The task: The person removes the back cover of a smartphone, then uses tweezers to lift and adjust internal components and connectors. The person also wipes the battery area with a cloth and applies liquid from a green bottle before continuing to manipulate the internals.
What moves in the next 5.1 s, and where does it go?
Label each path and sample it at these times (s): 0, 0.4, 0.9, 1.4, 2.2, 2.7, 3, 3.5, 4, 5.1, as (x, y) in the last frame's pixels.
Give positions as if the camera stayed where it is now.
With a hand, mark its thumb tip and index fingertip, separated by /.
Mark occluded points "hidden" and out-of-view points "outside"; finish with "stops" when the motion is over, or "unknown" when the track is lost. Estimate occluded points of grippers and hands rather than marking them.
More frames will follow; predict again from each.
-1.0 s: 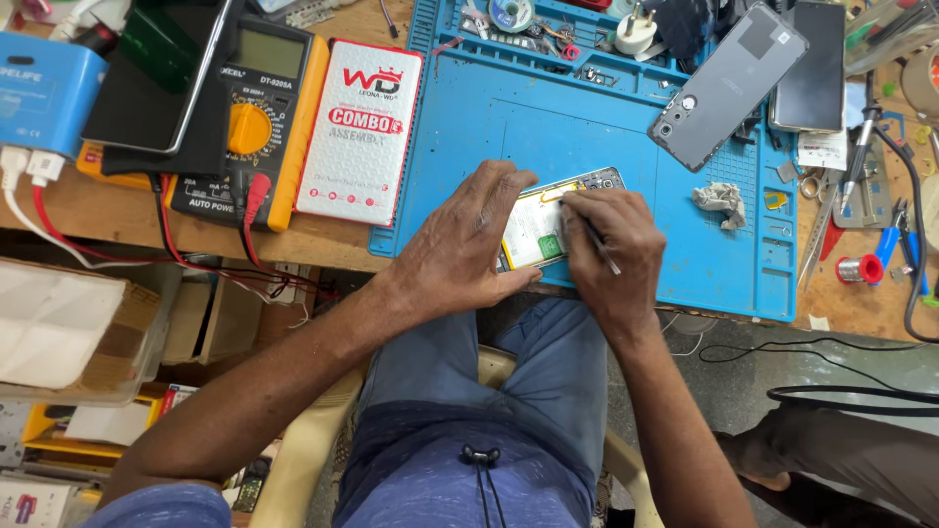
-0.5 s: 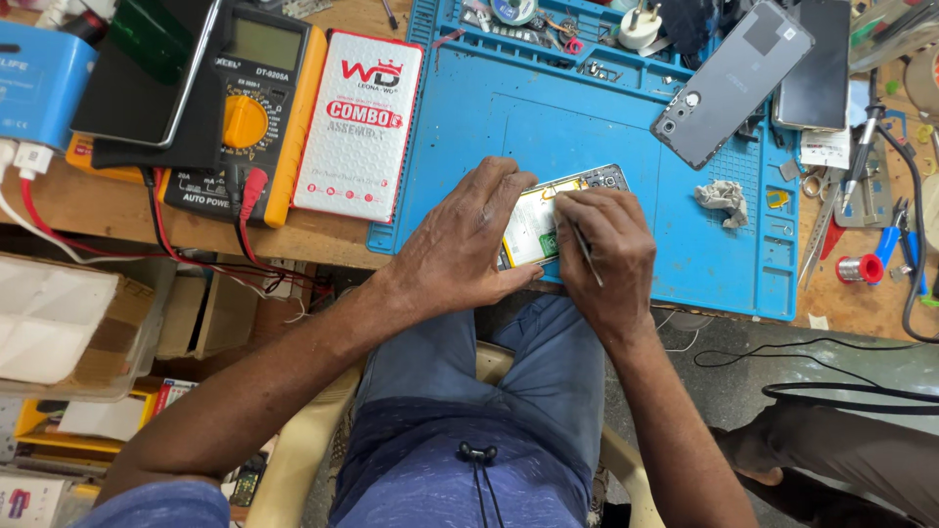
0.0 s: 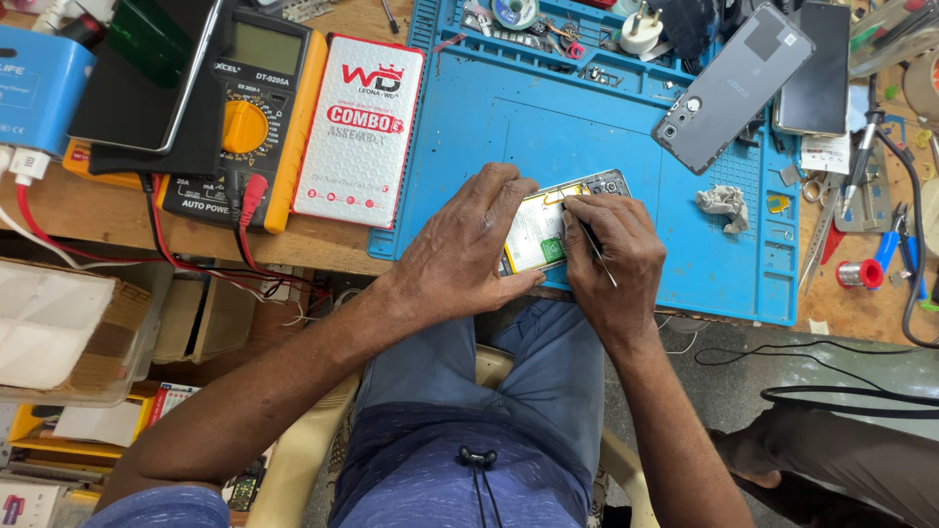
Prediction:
metal tweezers: (593, 245) (591, 243) (592, 245) (597, 242) (597, 242) (642, 228) (709, 240) (744, 267) (664, 209) (645, 212)
left hand: (534, 278)/(531, 184) (533, 278)/(530, 185) (535, 278)/(530, 183) (534, 279)/(532, 186) (533, 279)/(532, 188) (536, 272)/(533, 186) (598, 169)/(599, 155) (570, 364)/(565, 348) (526, 289)/(520, 183) (524, 286)/(515, 190)
right hand: (567, 215)/(569, 202) (572, 214)/(574, 199) (569, 216)/(572, 201) (571, 212)/(574, 200) (574, 212)/(577, 200) (613, 196)/(614, 185) (676, 209)/(670, 202) (713, 236)/(711, 222) (635, 186)/(635, 172) (623, 186)/(625, 174)

